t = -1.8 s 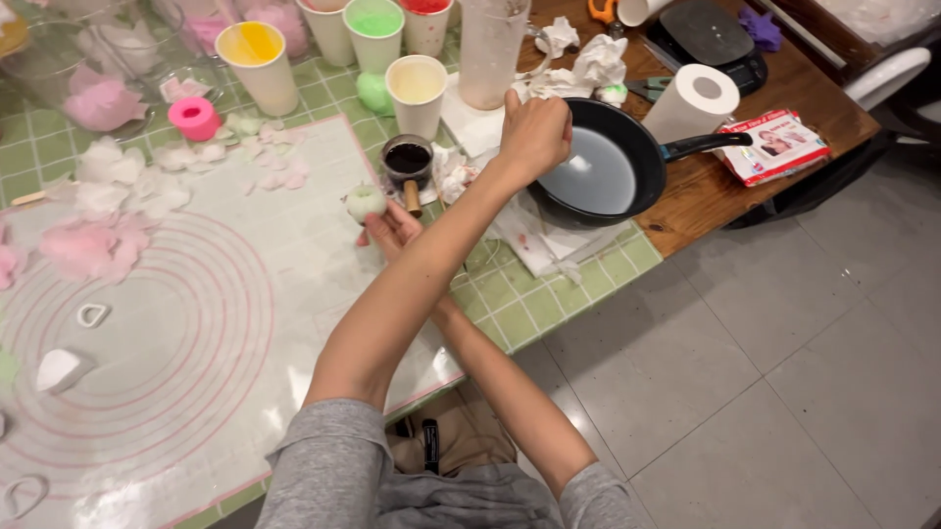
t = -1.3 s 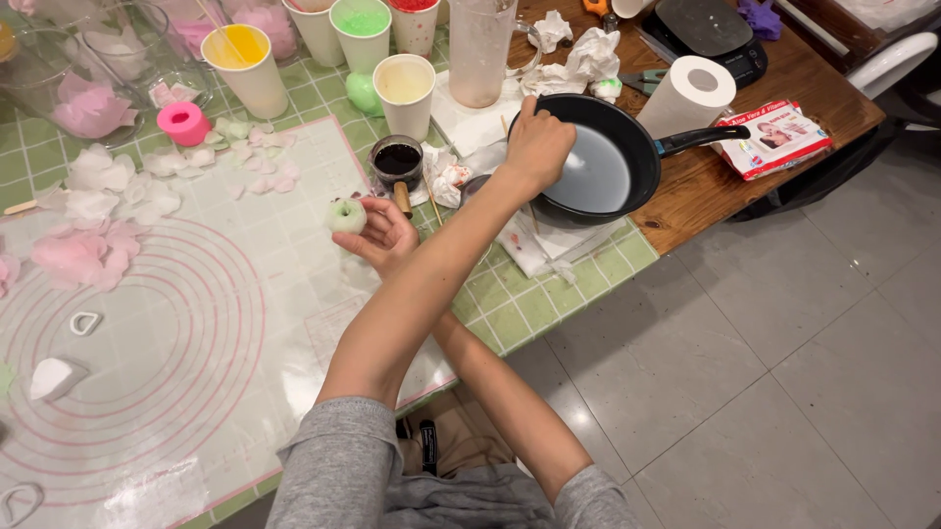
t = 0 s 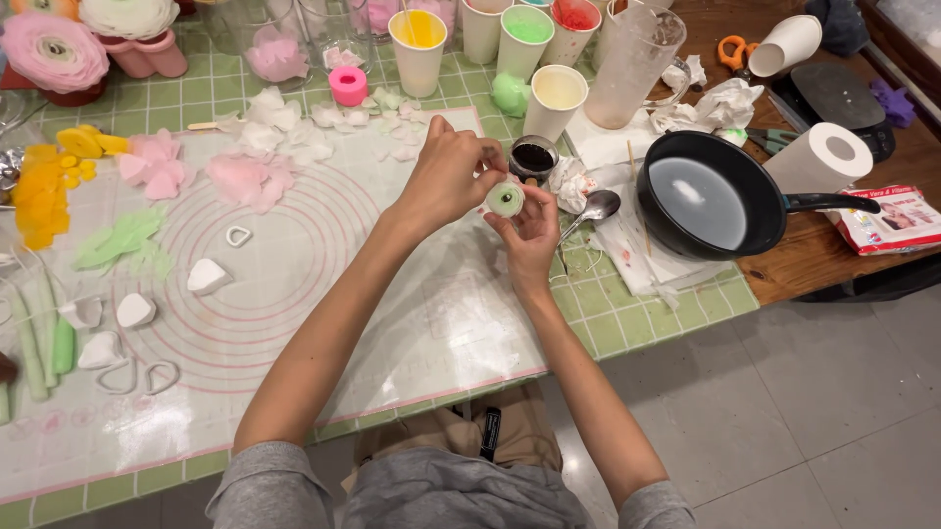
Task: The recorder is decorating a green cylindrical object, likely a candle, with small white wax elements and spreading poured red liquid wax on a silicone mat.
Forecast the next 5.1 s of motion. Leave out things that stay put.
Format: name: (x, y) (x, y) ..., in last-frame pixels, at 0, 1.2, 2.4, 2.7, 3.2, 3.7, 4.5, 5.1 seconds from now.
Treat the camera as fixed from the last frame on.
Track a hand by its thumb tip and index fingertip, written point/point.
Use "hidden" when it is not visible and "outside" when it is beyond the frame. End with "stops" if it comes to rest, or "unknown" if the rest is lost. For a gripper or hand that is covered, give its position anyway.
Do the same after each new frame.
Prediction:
pale green flower-bud candle: (504, 198) (506, 201) (512, 199) (513, 199) (519, 197) (526, 196) (524, 198) (481, 168)
thin white wax petal: (490, 182) (481, 203) (485, 203) (487, 203) (497, 198) hidden hidden hidden
left hand: (500, 177)/(497, 175) (501, 242)/(515, 186) (512, 230)/(520, 181) (516, 226)/(518, 177) (515, 227)/(520, 164) (529, 228)/(509, 153) (529, 227)/(519, 164) (491, 183)/(480, 150)
right hand: (489, 214)/(518, 187) (489, 219)/(528, 167) (500, 213)/(519, 183) (504, 212)/(521, 185) (505, 208)/(541, 171) (513, 207)/(532, 174) (507, 209)/(532, 174) (517, 209)/(532, 176)

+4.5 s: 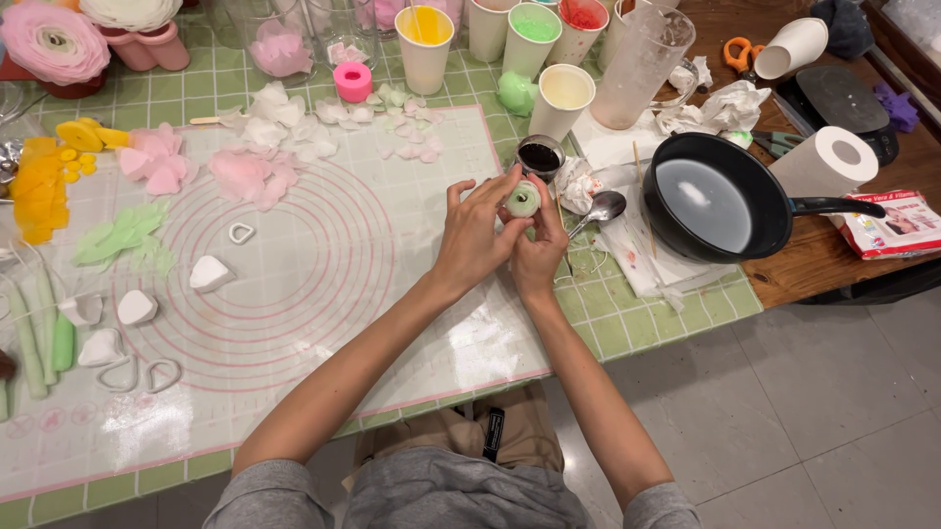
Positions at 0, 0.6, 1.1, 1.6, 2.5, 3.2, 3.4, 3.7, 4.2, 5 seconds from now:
pale green flower-bud candle: (522, 198) (479, 168) (516, 193) (544, 210) (538, 207) (514, 202) (518, 203) (543, 200) (556, 198) (567, 198)
thin white wax petal: hidden hidden hidden hidden hidden hidden (354, 125) (448, 156) (510, 197) (525, 195)
left hand: (527, 227)/(517, 165) (489, 183)/(478, 150) (507, 218)/(532, 169) (537, 237)/(557, 191) (318, 138)/(324, 129) (328, 131)/(328, 117) (348, 121)/(353, 111) (440, 149)/(441, 141) (500, 206)/(505, 187) (521, 186)/(523, 187)
right hand: (505, 209)/(530, 174) (515, 209)/(530, 176) (591, 228)/(592, 216) (564, 231)/(563, 201) (521, 225)/(527, 194) (504, 217)/(500, 196) (506, 217)/(505, 195) (532, 214)/(533, 193) (546, 208)/(544, 188) (556, 208)/(558, 189)

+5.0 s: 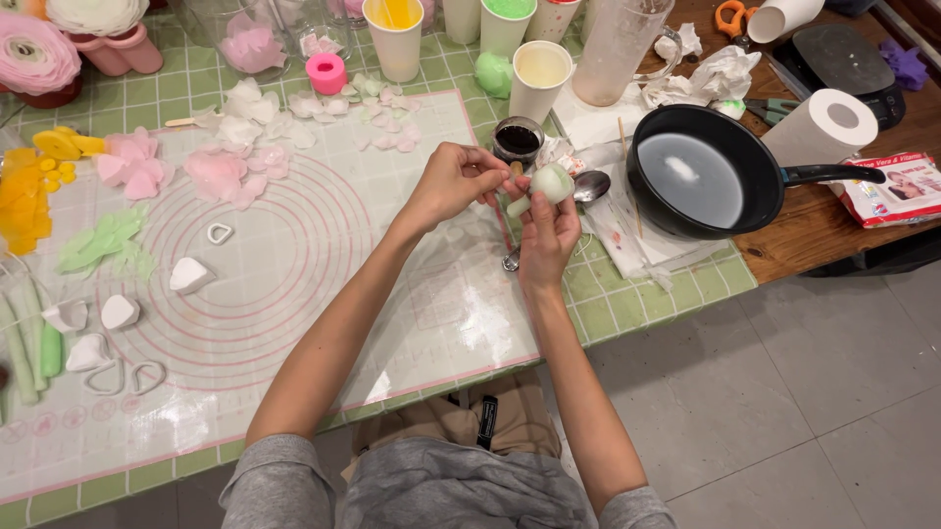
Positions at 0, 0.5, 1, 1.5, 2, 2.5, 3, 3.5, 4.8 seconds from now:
pale green flower-bud candle: (551, 184) (552, 186) (547, 187) (543, 191) (545, 193) (570, 188) (584, 200) (604, 212) (633, 228)
thin white wax petal: (507, 182) (506, 180) (506, 188) (505, 191) (507, 191) (492, 183) (540, 192) (579, 189) (684, 173)
left hand: (503, 173)/(506, 174) (503, 165)/(506, 179) (495, 181)/(502, 179) (495, 183)/(504, 180) (498, 181)/(506, 181) (494, 184)/(483, 210) (532, 194)/(538, 189) (567, 186)/(573, 187) (665, 162)/(666, 163)
right hand: (540, 194)/(542, 174) (540, 194)/(542, 176) (529, 197)/(540, 174) (524, 200)/(539, 175) (524, 200)/(540, 177) (558, 196)/(562, 177) (556, 208)/(587, 182) (579, 217)/(612, 189) (613, 235)/(657, 214)

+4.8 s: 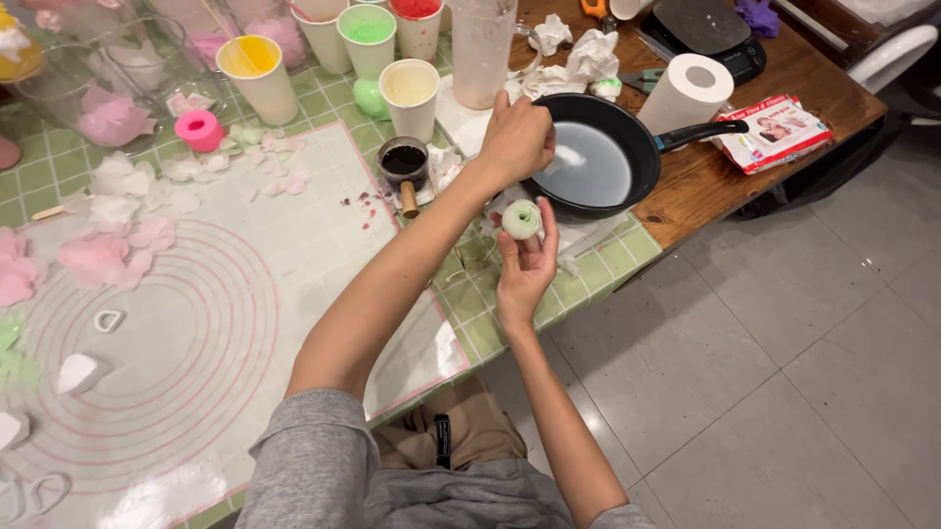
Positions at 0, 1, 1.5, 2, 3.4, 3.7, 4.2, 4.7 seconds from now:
pale green flower-bud candle: (520, 219) (370, 200) (359, 204) (368, 202) (371, 208) (374, 208) stops
thin white wax petal: (563, 154) (350, 186) (330, 202) (335, 211) (337, 216) (340, 216) hidden hidden
left hand: (543, 147)/(544, 149) (340, 189)/(341, 179) (328, 196)/(331, 189) (374, 245)/(363, 185) (371, 246)/(370, 195) (372, 243)/(373, 192) (394, 224)/(381, 179) (394, 228)/(381, 176)
right hand: (503, 231)/(541, 200) (353, 224)/(383, 162) (344, 229)/(348, 183) (367, 222)/(380, 175) (369, 226)/(375, 188) (373, 225)/(379, 189) (389, 214)/(392, 180) (380, 212)/(383, 183)

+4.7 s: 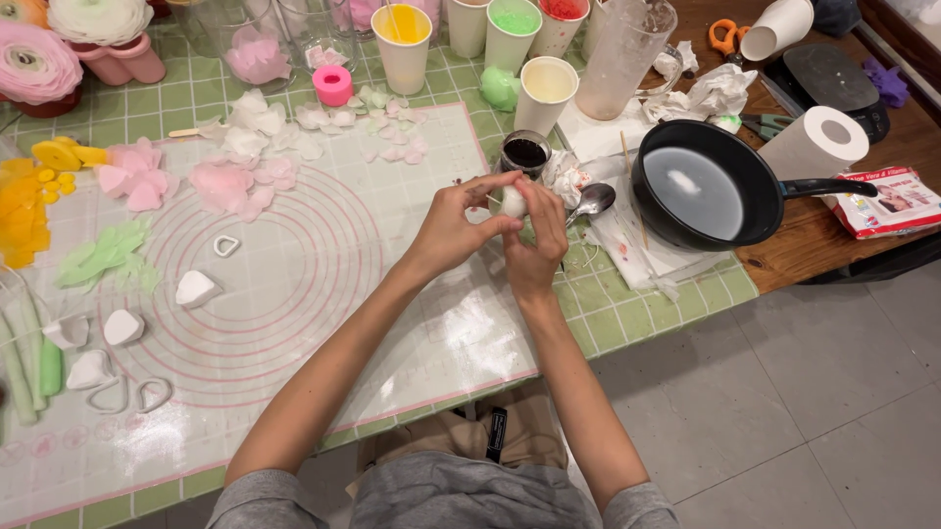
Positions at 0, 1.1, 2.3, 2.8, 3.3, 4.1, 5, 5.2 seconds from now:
pale green flower-bud candle: (509, 201) (504, 194) (444, 151) (442, 106) (458, 93) (450, 122) stops
left hand: (518, 225)/(519, 173) (511, 223)/(504, 137) (460, 168)/(443, 127) (463, 107)/(434, 94) (463, 115)/(454, 71) (426, 138)/(428, 105) (574, 229)/(566, 227) (570, 230)/(566, 229)
right hand: (504, 206)/(521, 180) (511, 223)/(557, 179) (601, 223)/(608, 207) (594, 230)/(595, 228) (588, 232)/(594, 227) (592, 231)/(592, 231) (589, 235)/(593, 228) (586, 232)/(596, 237)

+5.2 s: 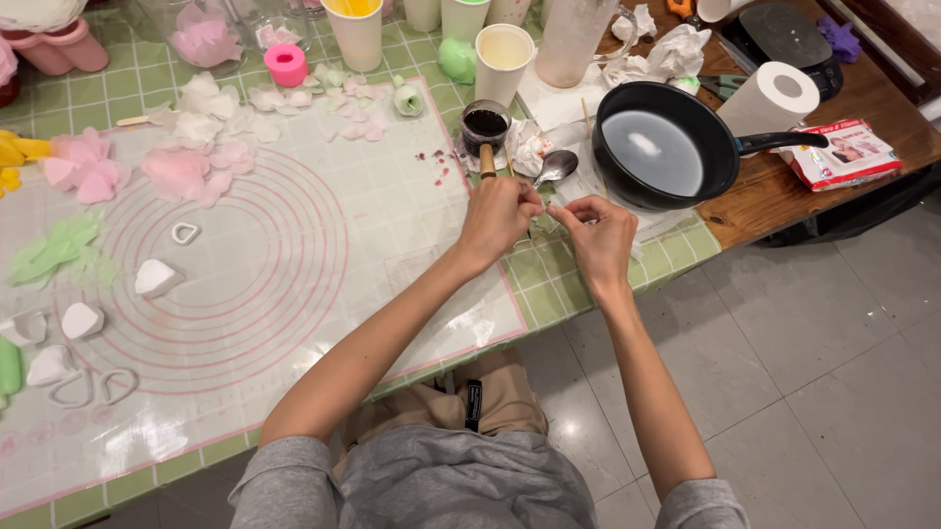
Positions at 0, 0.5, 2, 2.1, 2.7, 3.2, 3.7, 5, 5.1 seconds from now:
left hand: (539, 205)/(536, 204) (529, 210)/(551, 175) (582, 188)/(579, 183) (572, 184)/(577, 180) (550, 215)/(574, 183) (583, 205)/(577, 164) (587, 196)/(575, 164) (567, 203)/(569, 142) (564, 205)/(572, 151)
right hand: (555, 206)/(566, 211) (593, 190)/(584, 177) (658, 175)/(573, 180) (656, 175)/(569, 183) (584, 200)/(586, 180) (672, 170)/(597, 165) (661, 188)/(597, 170) (567, 211)/(562, 200) (565, 213)/(561, 207)

